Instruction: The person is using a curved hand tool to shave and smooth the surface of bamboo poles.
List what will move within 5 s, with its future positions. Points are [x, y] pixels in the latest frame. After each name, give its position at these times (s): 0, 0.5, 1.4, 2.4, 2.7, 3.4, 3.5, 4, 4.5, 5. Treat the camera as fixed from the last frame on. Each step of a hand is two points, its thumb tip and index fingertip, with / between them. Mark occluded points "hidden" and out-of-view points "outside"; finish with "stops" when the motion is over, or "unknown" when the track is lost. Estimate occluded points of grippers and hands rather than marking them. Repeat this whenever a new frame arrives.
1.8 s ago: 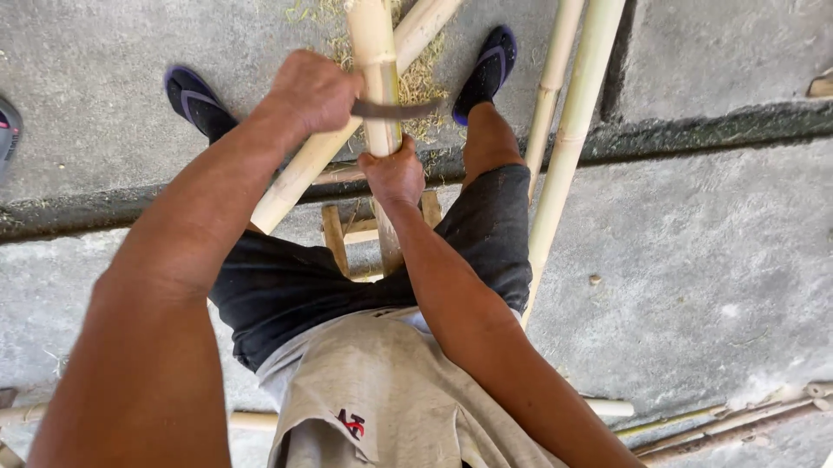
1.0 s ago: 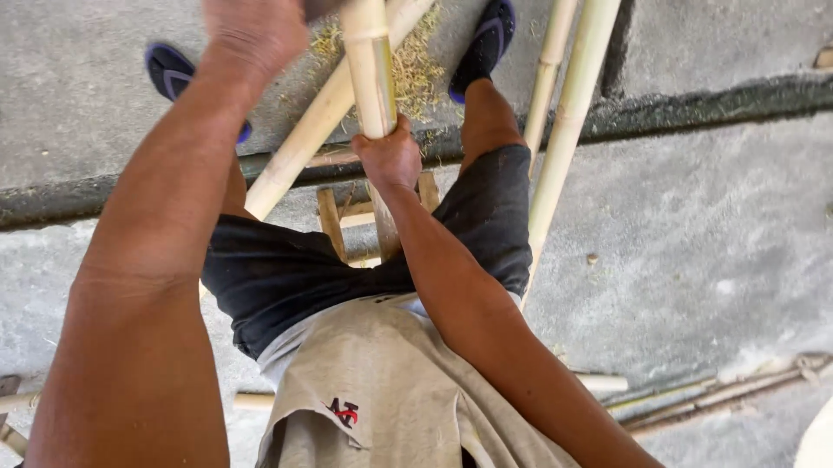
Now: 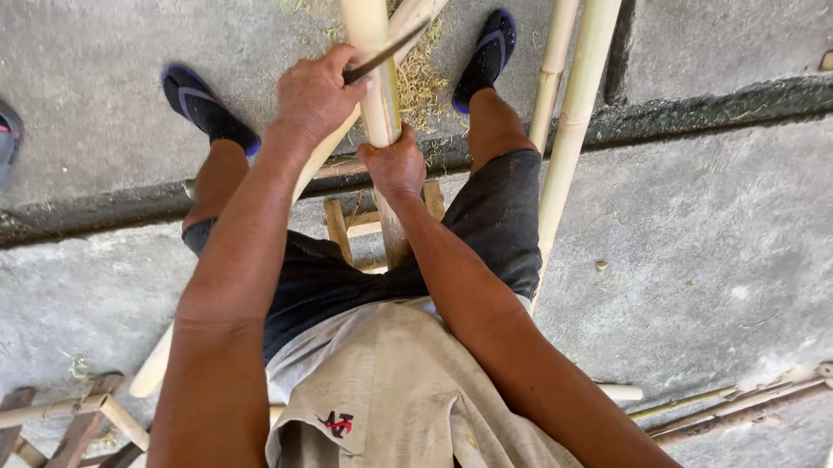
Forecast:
curved knife: [370, 65] [372, 58] [375, 60] [368, 78] [339, 49] [365, 72] [365, 67] [379, 71] [372, 67] [368, 88]
partly shaved bamboo pole: [381, 120] [374, 122] [380, 128] [381, 132] [386, 131] [379, 143] stops
left hand: [369, 91]/[359, 76] [339, 67]/[339, 67] [352, 102]/[334, 93] [342, 95]/[336, 99] [323, 81]/[324, 85] [346, 83]/[339, 92] [351, 84]/[340, 90] [365, 83]/[356, 93] [351, 78]/[341, 85] [342, 88]/[335, 101]
right hand: [366, 149]/[397, 126] [365, 153]/[395, 129] [367, 156]/[395, 137] [368, 162]/[394, 145] [370, 150]/[400, 127] [404, 49]/[400, 43] [401, 52]/[394, 47] [403, 64]/[396, 45] [406, 60]/[399, 43] [418, 65]/[418, 59]

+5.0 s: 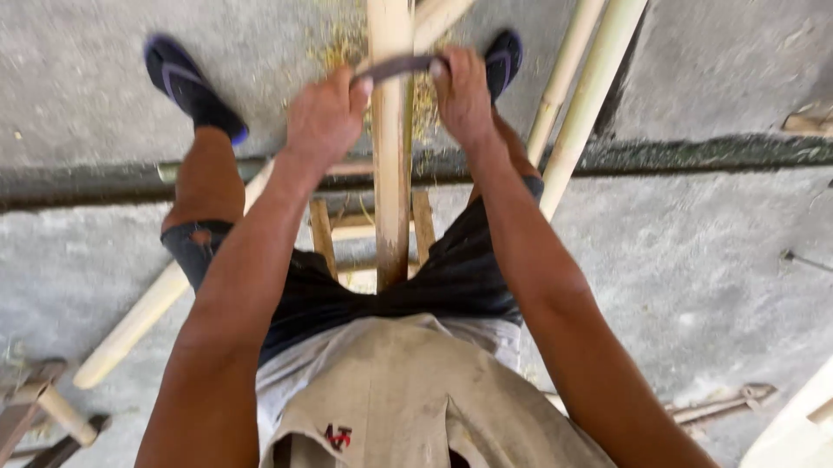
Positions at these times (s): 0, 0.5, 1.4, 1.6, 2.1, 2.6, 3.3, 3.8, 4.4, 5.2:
curved knife: [387, 68] [381, 59] [371, 42] [371, 68] [252, 137] [267, 144] [277, 163] [281, 160] [288, 123] [295, 120]
partly shaved bamboo pole: [392, 140] [392, 140] [392, 140] [392, 140] [395, 124] [390, 138] [406, 147] [404, 116] [405, 95] [401, 108]
left hand: [365, 63]/[352, 75] [356, 61]/[352, 71] [351, 64]/[347, 78] [349, 75]/[346, 89] [248, 172]/[264, 183] [271, 172]/[276, 177] [288, 189]/[285, 194] [293, 182]/[291, 188] [300, 154]/[297, 160] [307, 153]/[304, 159]
right hand: [439, 52]/[438, 46] [443, 50]/[443, 41] [433, 53]/[445, 46] [427, 64]/[439, 52] [375, 13]/outside [368, 185]/[413, 155] [406, 188]/[432, 160] [393, 191]/[401, 166] [392, 182]/[388, 162] [380, 179]/[403, 158]

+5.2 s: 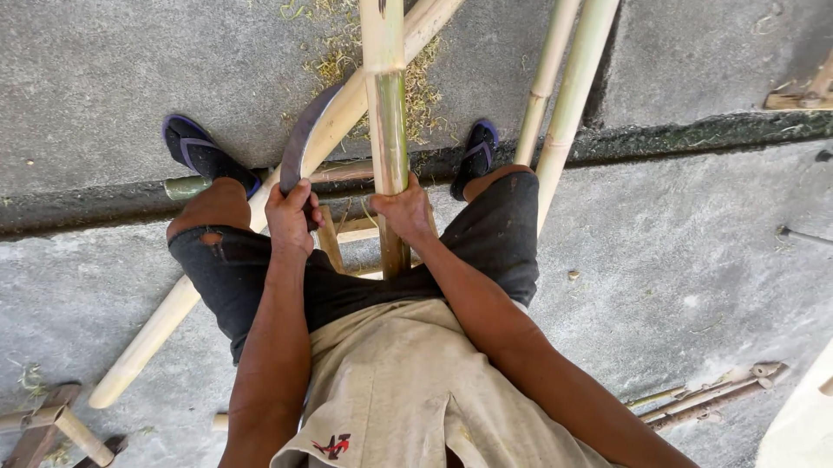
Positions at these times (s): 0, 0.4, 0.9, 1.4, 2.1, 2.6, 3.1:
curved knife: [294, 152] [307, 153] [381, 124] [380, 127] [370, 102] [365, 74] [376, 101]
left hand: [306, 181]/[304, 186] [309, 178]/[311, 189] [351, 121]/[349, 110] [348, 107]/[348, 102] [347, 97]/[332, 93] [329, 85]/[325, 90] [339, 78]/[333, 79]
right hand: [374, 200]/[394, 180] [378, 195]/[404, 166] [378, 197]/[395, 181] [375, 198]/[393, 182] [372, 192]/[390, 176] stops

